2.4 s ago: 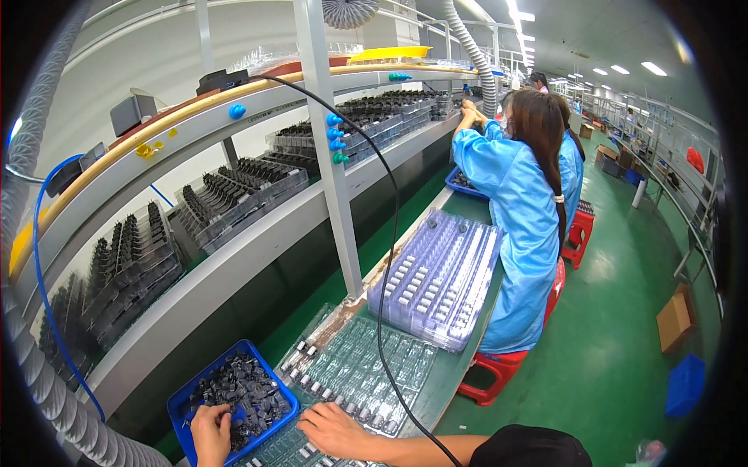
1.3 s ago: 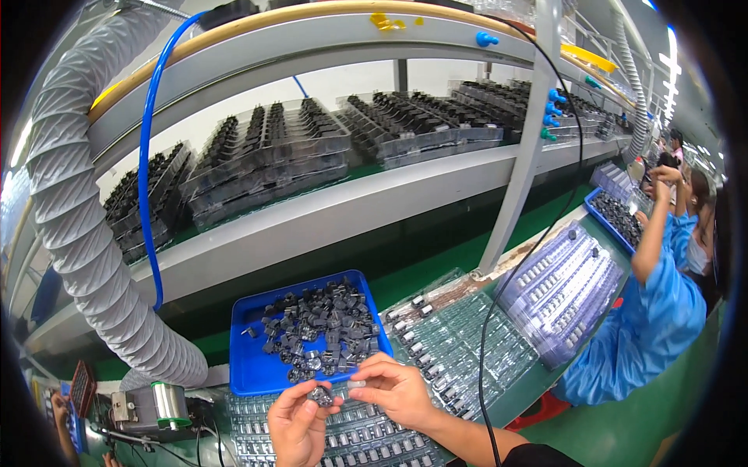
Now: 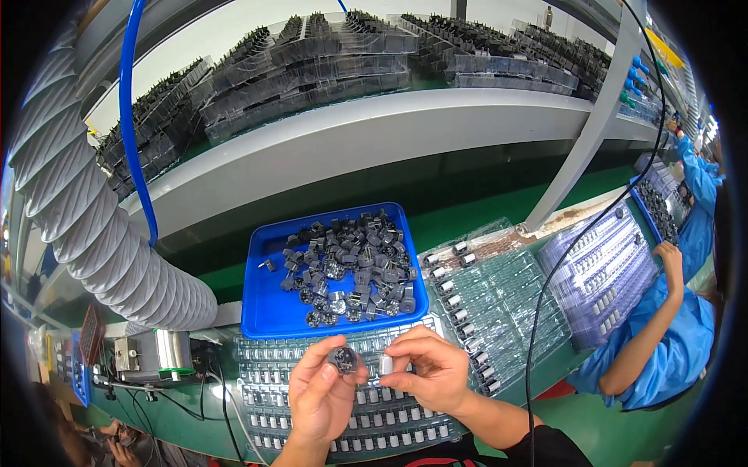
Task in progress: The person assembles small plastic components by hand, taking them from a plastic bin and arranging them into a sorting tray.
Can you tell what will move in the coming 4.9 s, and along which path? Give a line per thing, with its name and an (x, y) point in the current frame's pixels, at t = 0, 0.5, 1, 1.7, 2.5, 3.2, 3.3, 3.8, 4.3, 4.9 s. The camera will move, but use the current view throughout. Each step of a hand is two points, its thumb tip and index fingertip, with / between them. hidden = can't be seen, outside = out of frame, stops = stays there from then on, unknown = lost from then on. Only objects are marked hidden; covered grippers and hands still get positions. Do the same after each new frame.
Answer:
round gray plastic base with metal pins: (341, 360) (345, 359) (359, 361) (370, 373) (375, 381) (377, 386) (377, 386) (375, 387) (375, 387) (369, 384)
small white electronic module: (386, 365) (383, 369) (389, 376) (388, 379) (385, 390) (388, 395) (388, 395) (387, 396) (386, 395) (380, 388)
left hand: (327, 370)/(335, 335) (327, 368)/(334, 338) (340, 373)/(348, 337) (357, 387)/(362, 353) (361, 392)/(370, 360) (364, 398)/(372, 364) (363, 399)/(372, 366) (360, 399)/(371, 367) (361, 396)/(370, 367) (363, 399)/(360, 368)
right hand: (382, 380)/(388, 346) (378, 387)/(384, 354) (383, 391)/(392, 360) (387, 384)/(389, 370) (385, 397)/(387, 375) stops

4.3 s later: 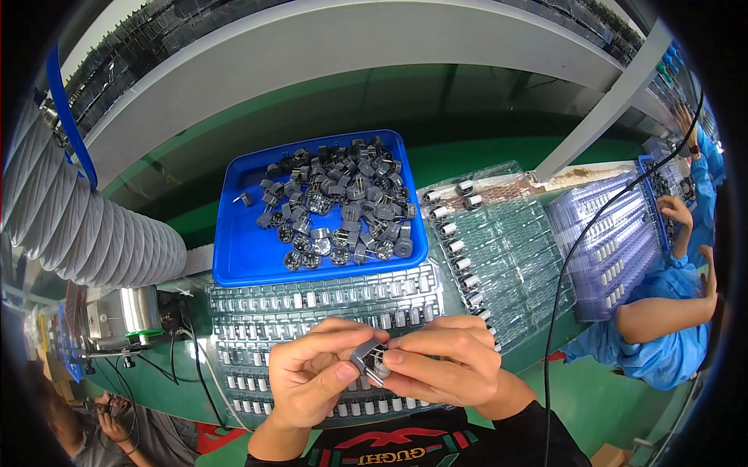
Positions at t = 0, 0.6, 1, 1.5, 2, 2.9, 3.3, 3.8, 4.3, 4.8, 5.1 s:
round gray plastic base with metal pins: (367, 355) (359, 352) (368, 356) (370, 358) (368, 355) (372, 322) (415, 308) (473, 211) (480, 212) stops
small white electronic module: (381, 367) (372, 357) (380, 369) (381, 369) (380, 363) (381, 337) (428, 317) (455, 274) (473, 241) (486, 216) (486, 216)
left hand: (350, 367)/(361, 329) (352, 369)/(349, 331) (351, 367)/(365, 327) (353, 370)/(364, 331) (357, 370)/(363, 331) (365, 330)/(374, 300) (392, 343)/(402, 302) (384, 324)/(394, 302) (299, 332)/(301, 306) (262, 218)/(262, 195) (314, 176)/(308, 150)
right hand: (380, 373)/(384, 354) (380, 368)/(381, 347) (382, 374)/(390, 357) (385, 374)/(386, 355) (396, 370)/(390, 352) (399, 351)/(394, 332) (434, 313)/(429, 301) (481, 212)/(479, 208) (485, 211)/(484, 207) (448, 266)/(438, 249) (384, 331)/(390, 331)

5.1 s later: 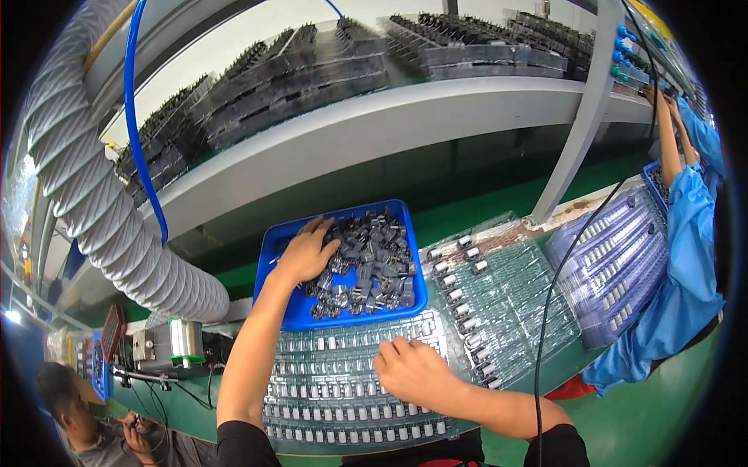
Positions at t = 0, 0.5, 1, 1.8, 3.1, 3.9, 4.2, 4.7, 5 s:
round gray plastic base with metal pins: hidden hidden hidden hidden (332, 354) (347, 342) (344, 348) (348, 359) (355, 375)
small white electronic module: hidden hidden hidden hidden hidden (373, 344) (370, 362) (374, 373) (370, 385)
left hand: (336, 241)/(330, 219) (312, 269)/(309, 261) (295, 241)/(290, 230) (281, 308)/(275, 297) (334, 360)/(321, 341) (328, 349)/(338, 323) (322, 346)/(336, 331) (332, 367)/(352, 339) (341, 378)/(358, 352)
right hand: (394, 369)/(398, 368) (394, 371)/(398, 371) (367, 374)/(375, 365) (361, 358)/(367, 345) (383, 367)/(379, 353) (375, 362)/(370, 333) (371, 375)/(367, 343) (373, 389)/(375, 361) (372, 394)/(369, 370)

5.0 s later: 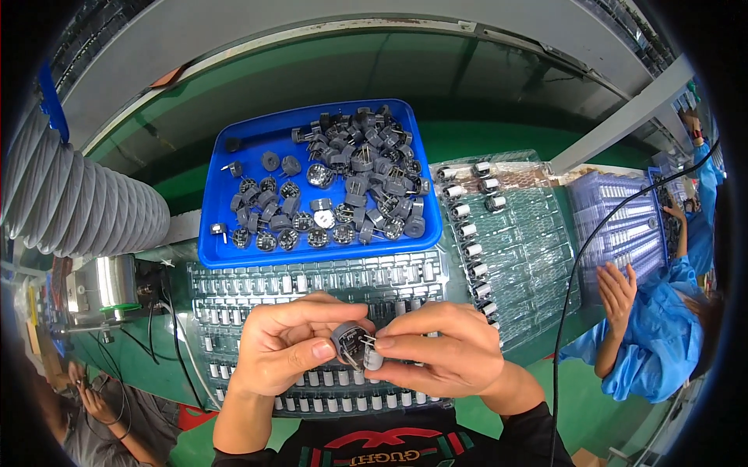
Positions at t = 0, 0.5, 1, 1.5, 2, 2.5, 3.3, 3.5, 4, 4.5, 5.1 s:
small white electronic module: (373, 358) (370, 361) (371, 359) (367, 343) (364, 339) (361, 338) (370, 351) (372, 353) (369, 356) (367, 346) (366, 342)
left hand: (330, 346)/(354, 306) (339, 357)/(358, 315) (343, 357)/(360, 314) (345, 347)/(352, 302) (346, 339)/(353, 298) (344, 337)/(352, 294) (338, 344)/(354, 303) (340, 348)/(357, 307) (340, 349)/(358, 306) (347, 352)/(357, 305) (349, 351)/(356, 302)
right hand: (371, 367)/(376, 340) (373, 366)/(372, 342) (376, 364)/(374, 342) (387, 349)/(379, 325) (392, 347)/(379, 321) (373, 346)/(373, 322) (380, 356)/(383, 326) (381, 360)/(383, 330) (373, 366)/(376, 339) (380, 356)/(379, 333) (383, 348)/(371, 329)

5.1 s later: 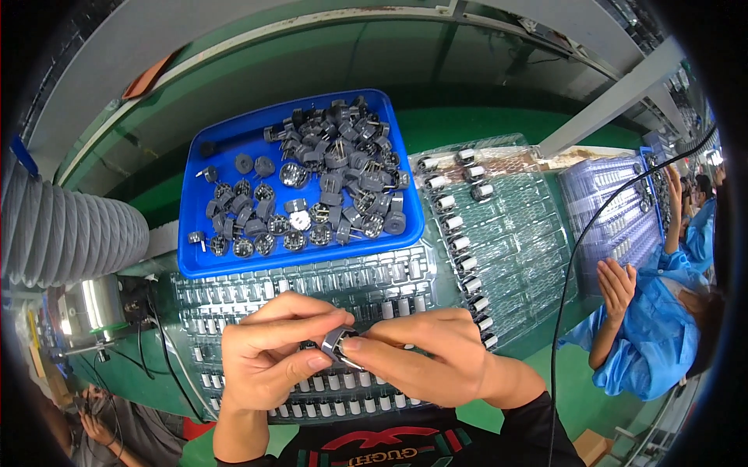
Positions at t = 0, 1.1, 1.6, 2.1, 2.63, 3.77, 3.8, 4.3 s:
round gray plastic base with metal pins: (335, 343) (330, 333) (357, 333) (364, 329) (513, 201) (484, 208) (483, 208) (461, 229)
small white electronic module: (348, 353) (338, 335) (365, 340) hidden hidden hidden hidden (471, 230)
left hand: (331, 363)/(334, 312) (336, 359)/(309, 318) (342, 332)/(347, 303) (338, 324)/(354, 312) (379, 358)/(391, 346) (334, 313)/(342, 300) (335, 313)/(343, 301) (344, 327)/(344, 295)
right hand: (367, 356)/(351, 340) (358, 349)/(352, 322) (377, 365)/(384, 329) (403, 347)/(393, 337) (524, 201)/(522, 194) (504, 206)/(504, 194) (499, 207)/(498, 196) (486, 231)/(487, 221)

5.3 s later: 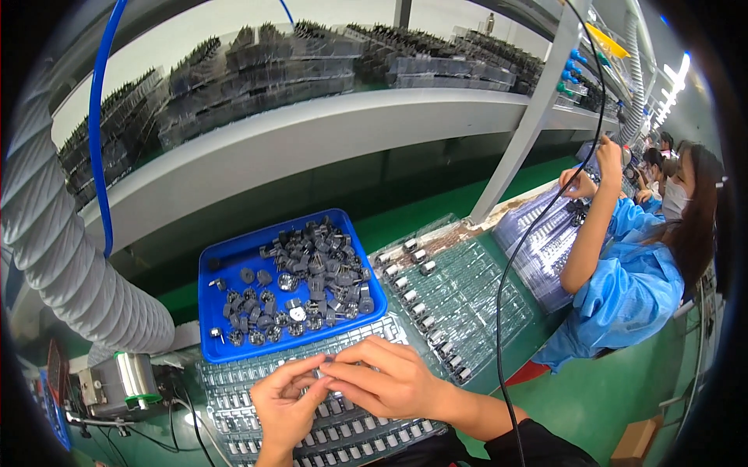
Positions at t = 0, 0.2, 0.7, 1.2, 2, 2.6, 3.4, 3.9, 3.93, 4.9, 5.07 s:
round gray plastic base with metal pins: (326, 365) (333, 362) (434, 271) (433, 274) stops
round gray plastic base with metal pins: (216, 333) (216, 333) (216, 333) (216, 333) hidden hidden (292, 349) (292, 357) (292, 358) (300, 361) (300, 359)
left hand: (328, 382)/(317, 354) (343, 388)/(328, 349) (357, 383)/(360, 364) (355, 385)/(359, 370) (247, 337)/(228, 317) (219, 335)/(213, 328) (276, 365)/(275, 333) (272, 367)/(277, 345) (272, 366)/(277, 344) (282, 375)/(288, 344) (284, 374)/(288, 345)
right hand: (337, 383)/(328, 364) (345, 375)/(341, 361) (444, 265)/(443, 262) (440, 279)/(441, 276) (306, 392)/(292, 363) (310, 377)/(301, 364) (329, 378)/(329, 351) (334, 389)/(322, 366) (334, 388)/(322, 365) (331, 371)/(329, 348) (329, 370)/(326, 349)

